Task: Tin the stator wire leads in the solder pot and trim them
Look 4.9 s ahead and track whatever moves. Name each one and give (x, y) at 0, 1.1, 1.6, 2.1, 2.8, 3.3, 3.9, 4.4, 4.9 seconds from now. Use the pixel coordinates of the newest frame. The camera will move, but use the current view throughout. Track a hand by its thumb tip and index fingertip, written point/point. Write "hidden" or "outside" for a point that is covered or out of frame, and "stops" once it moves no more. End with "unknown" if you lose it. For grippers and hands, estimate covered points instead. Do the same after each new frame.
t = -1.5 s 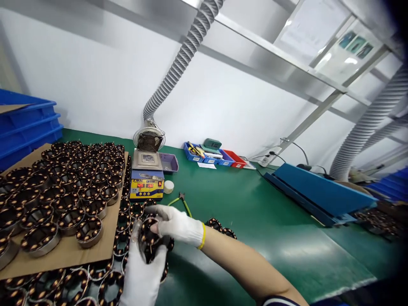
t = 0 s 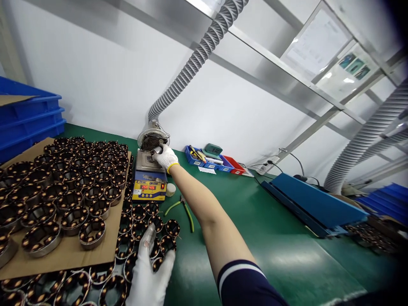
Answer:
copper-wound ring stator: (157, 153) (165, 149) hidden hidden (256, 253) stops
copper-wound ring stator: (157, 265) hidden hidden (158, 284) (178, 278) (187, 265) (199, 254) (200, 255) (193, 247)
left hand: (165, 244)/(150, 226) (166, 255)/(150, 229) unknown

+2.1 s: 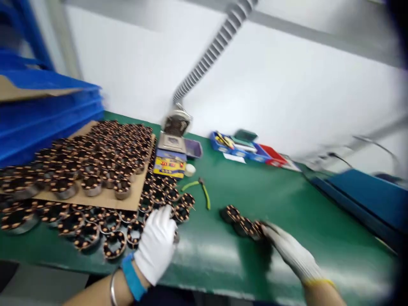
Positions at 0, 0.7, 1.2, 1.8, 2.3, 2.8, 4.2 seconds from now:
copper-wound ring stator: (170, 233) (184, 225) (194, 220) (206, 215) (206, 214) (201, 208) (171, 122)
left hand: (171, 236)/(175, 223) (192, 229)/(181, 200) (190, 229)/(189, 214) (200, 223)/(191, 233) (200, 220)/(189, 228) (184, 209)/(177, 221) (176, 204)/(182, 210)

